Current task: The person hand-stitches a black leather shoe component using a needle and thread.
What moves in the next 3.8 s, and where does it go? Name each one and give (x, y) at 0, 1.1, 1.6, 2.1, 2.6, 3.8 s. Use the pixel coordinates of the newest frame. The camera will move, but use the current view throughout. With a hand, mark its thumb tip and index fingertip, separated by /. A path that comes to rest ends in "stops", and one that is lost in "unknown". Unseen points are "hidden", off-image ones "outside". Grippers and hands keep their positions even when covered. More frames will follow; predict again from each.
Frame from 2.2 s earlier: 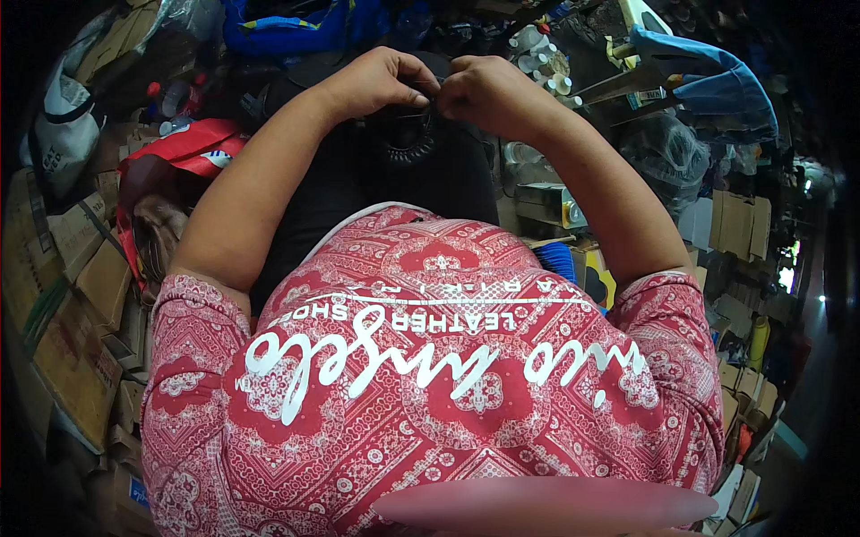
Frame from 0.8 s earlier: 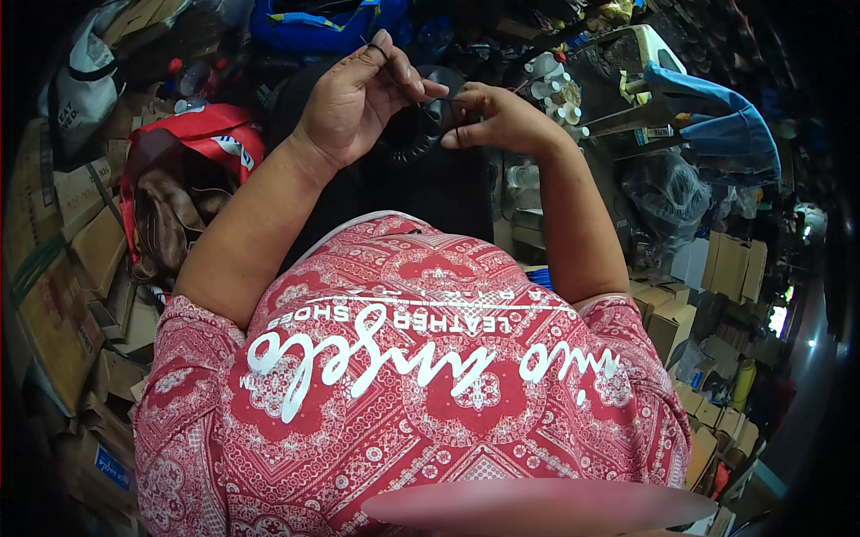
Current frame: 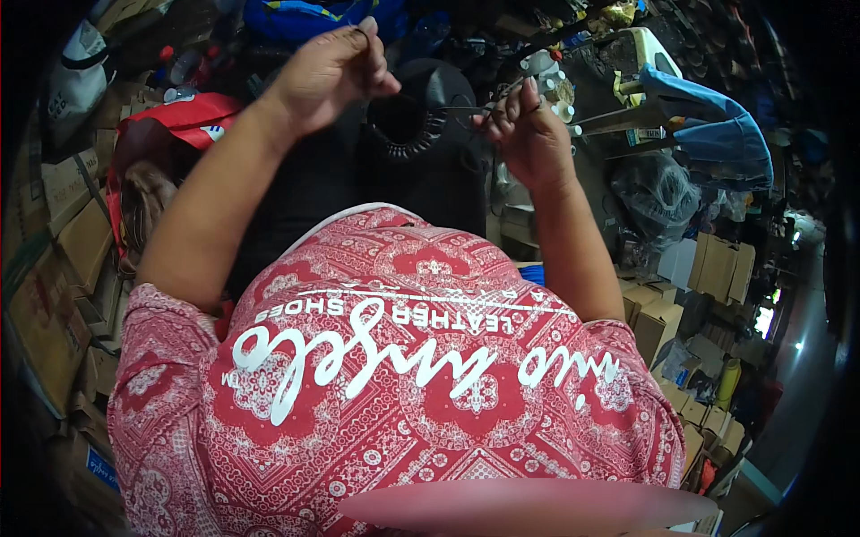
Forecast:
black leather shoe upper: (407, 121) (428, 140) (413, 126) (430, 138) (419, 131) (426, 137)
black thread: (460, 110) (459, 132) hidden hidden hidden hidden
sewing needle: hidden hidden hidden (470, 145) (456, 118) (461, 128)
left hand: (364, 28)/(368, 59) (400, 171)/(417, 146) (424, 94)/(433, 84) (453, 117)/(450, 110) (437, 110)/(451, 108) (444, 119)/(459, 114)
right hand: (541, 81)/(527, 116) (469, 97)/(459, 105) (535, 107)/(534, 105) (481, 149)/(484, 150) (476, 133)/(468, 120) (484, 141)/(469, 128)

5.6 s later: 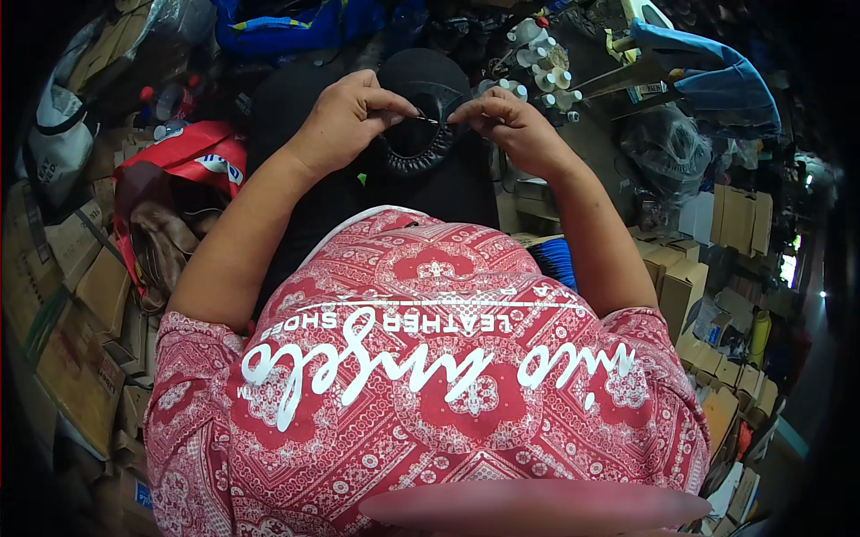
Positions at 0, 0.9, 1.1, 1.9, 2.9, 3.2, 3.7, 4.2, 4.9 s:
black leather shoe upper: (417, 138) (416, 136) (416, 136) (418, 147) (431, 136) (414, 135) (403, 121) (403, 121) (404, 129)
black thread: hidden hidden hidden (437, 91) (471, 117) (467, 110) (458, 92) (461, 106) hidden
sewing needle: (445, 124) (443, 124) (444, 125) (439, 128) hidden hidden (310, 85) hidden hidden
sewing needle: (427, 119) (428, 121) (429, 122) hidden hidden hidden hidden hidden (440, 95)
left hand: (395, 120)/(412, 110) (388, 132)/(410, 119) (388, 131)/(411, 119) (422, 129)/(427, 117) (421, 120)/(421, 112) (404, 122)/(408, 113) (292, 88)/(296, 87) (221, 145)/(211, 142) (414, 97)/(421, 81)
right hand: (480, 129)/(454, 120) (472, 140)/(451, 124) (471, 140)/(450, 123) (449, 129)/(447, 120) (502, 82)/(504, 76) (455, 114)/(451, 108) (516, 63)/(508, 69) (538, 123)/(534, 110) (475, 99)/(461, 88)

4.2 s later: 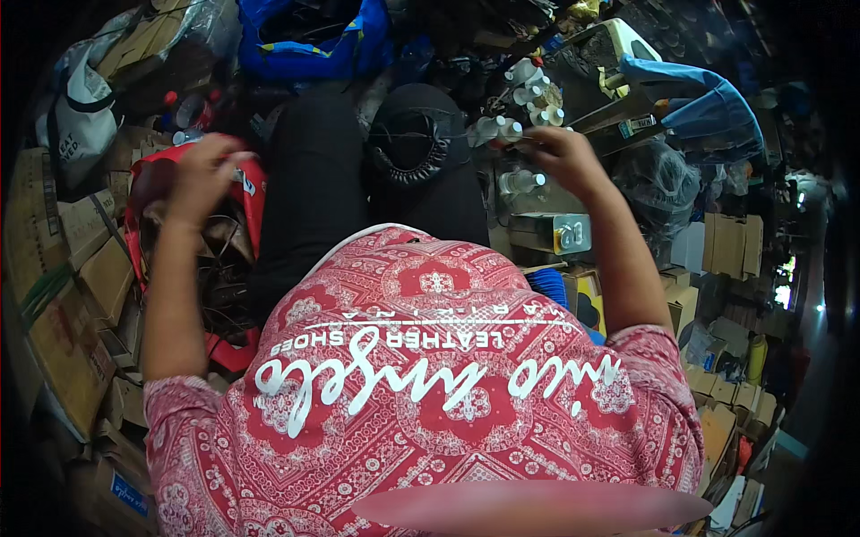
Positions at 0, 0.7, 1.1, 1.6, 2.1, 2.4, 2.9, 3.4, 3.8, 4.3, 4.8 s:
black leather shoe upper: (410, 145) (409, 151) (412, 154) (414, 158) (419, 162) (411, 157) (414, 158) (409, 145) stops
black thread: (460, 136) hidden hidden hidden hidden hidden hidden (447, 133) (363, 82) (473, 117) (458, 132)
sewing needle: hidden (442, 125) (443, 135) (442, 144) hidden hidden hidden hidden hidden hidden hidden
left hand: (241, 154)/(231, 151) (418, 125)/(425, 111) (430, 136)/(428, 130) (424, 140)/(435, 136) (421, 150)/(443, 141) (426, 143)/(441, 133) (420, 142)/(428, 134) (364, 163)/(374, 143) (362, 68)/(397, 84) (372, 64)/(398, 99) (308, 91)/(320, 74)
right hand: (530, 154)/(526, 142) (473, 129)/(460, 119) (465, 134)/(453, 128) (461, 156)/(453, 144) (466, 141)/(447, 141) (462, 146)/(449, 140) (459, 143)/(457, 140) (456, 151)/(451, 139) (467, 127)/(461, 116) (519, 82)/(499, 88) (525, 146)/(515, 146)

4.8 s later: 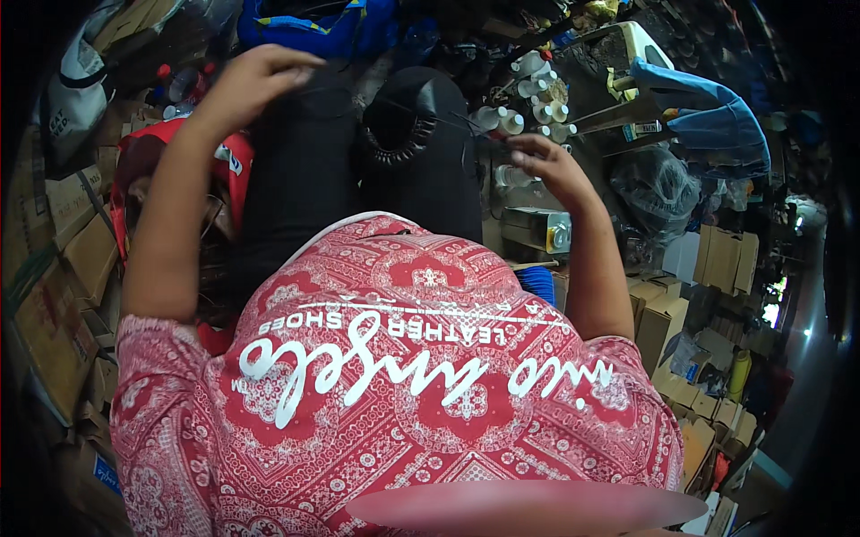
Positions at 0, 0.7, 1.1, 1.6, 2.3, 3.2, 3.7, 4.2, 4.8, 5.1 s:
black leather shoe upper: (400, 126) (421, 161) (402, 145) (417, 156) (403, 146) (405, 146) (405, 146) (411, 146) (408, 155) (409, 157)
black thread: (457, 121) (423, 138) (312, 94) stops
sewing needle: hidden hidden hidden (450, 159) (441, 135) (442, 136) (440, 136) (448, 136) (440, 148) (447, 151)
left hand: (301, 69)/(316, 51) (388, 186)/(402, 166) (421, 116)/(425, 105) (446, 140)/(438, 132) (424, 123)/(435, 120) (422, 127)/(437, 124) (426, 127)/(439, 127) (429, 130)/(443, 124) (427, 139)/(441, 132) (423, 142)/(440, 134)
right hand: (525, 140)/(515, 140) (438, 134)/(450, 144) (438, 117)/(450, 120) (460, 175)/(475, 183) (472, 155)/(457, 141) (469, 157)/(454, 140) (466, 158)/(450, 141) (477, 148)/(457, 135) (463, 157)/(450, 147) (471, 164)/(458, 152)

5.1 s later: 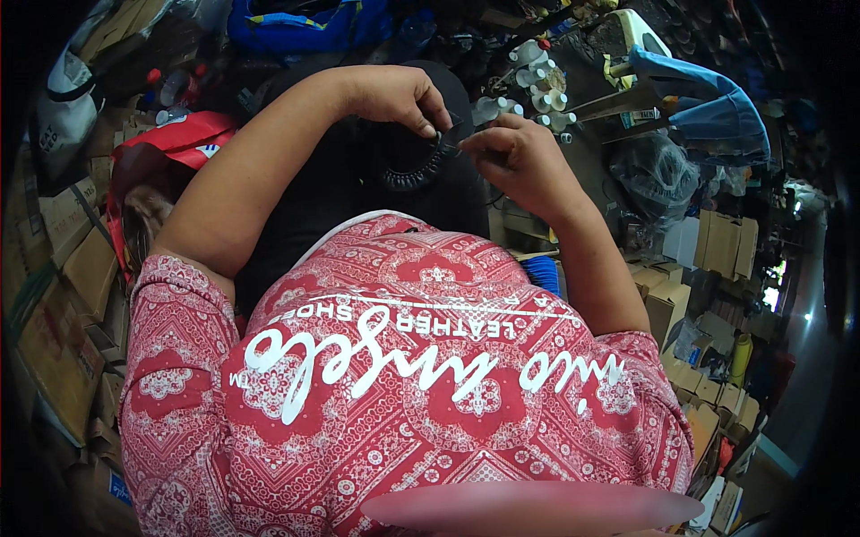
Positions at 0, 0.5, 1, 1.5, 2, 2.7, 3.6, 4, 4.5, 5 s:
black thread: (316, 92) (316, 92) (316, 92) (316, 92) (316, 92) (316, 92) (316, 92) (326, 99) (468, 140) (469, 132)
sewing needle: hidden hidden hidden (407, 134) (427, 140) (429, 142) (419, 139) hidden hidden hidden
sewing needle: (454, 146) (451, 144) (434, 138) (432, 137) (442, 144) (442, 144) (444, 143) hidden hidden hidden
left hand: (429, 137)/(445, 129) (431, 137)/(448, 128) (416, 120)/(440, 109) (383, 143)/(396, 134) (388, 138)/(412, 131) (395, 137)/(416, 132) (406, 145)/(419, 130) (423, 146)/(422, 137) (404, 140)/(404, 134) (412, 137)/(413, 131)
right hand: (479, 160)/(466, 147) (473, 154)/(459, 145) (460, 155)/(451, 140) (466, 173)/(448, 152) (473, 152)/(451, 143) (477, 154)/(453, 143) (456, 156)/(444, 139) (444, 148)/(443, 141) (472, 165)/(469, 164) (483, 121)/(486, 112)

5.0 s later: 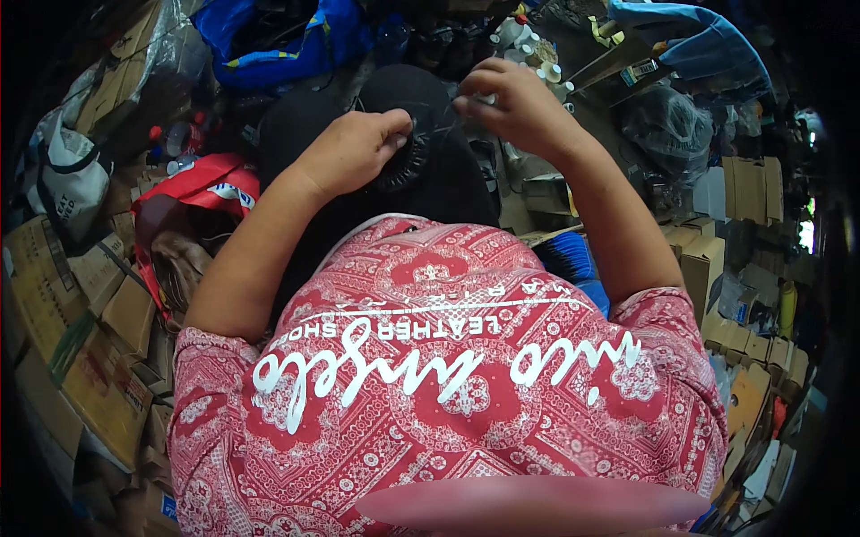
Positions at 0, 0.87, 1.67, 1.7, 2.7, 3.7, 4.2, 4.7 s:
black leather shoe upper: (407, 156) (390, 144) (390, 144) (390, 144) (398, 153) (397, 155) (394, 143) (394, 143)
black thread: (443, 121) (401, 112) (446, 120) (446, 121) hidden (418, 125) (442, 107) (400, 97)
sewing needle: hidden hidden (508, 121) (488, 116) (429, 132) (424, 136) hidden hidden
left hand: (399, 139)/(399, 133) (303, 92)/(338, 101) (277, 142)/(279, 115) (317, 135)/(323, 106) (406, 135)/(423, 124) (408, 130)/(417, 109) (338, 112)/(339, 107) (313, 58)/(323, 96)
right hand: (463, 107)/(466, 98) (475, 42)/(455, 57) (552, 154)/(541, 139) (527, 144)/(515, 127) (452, 142)/(439, 134) (435, 135)/(433, 134) (467, 93)/(458, 100) (507, 68)/(503, 106)

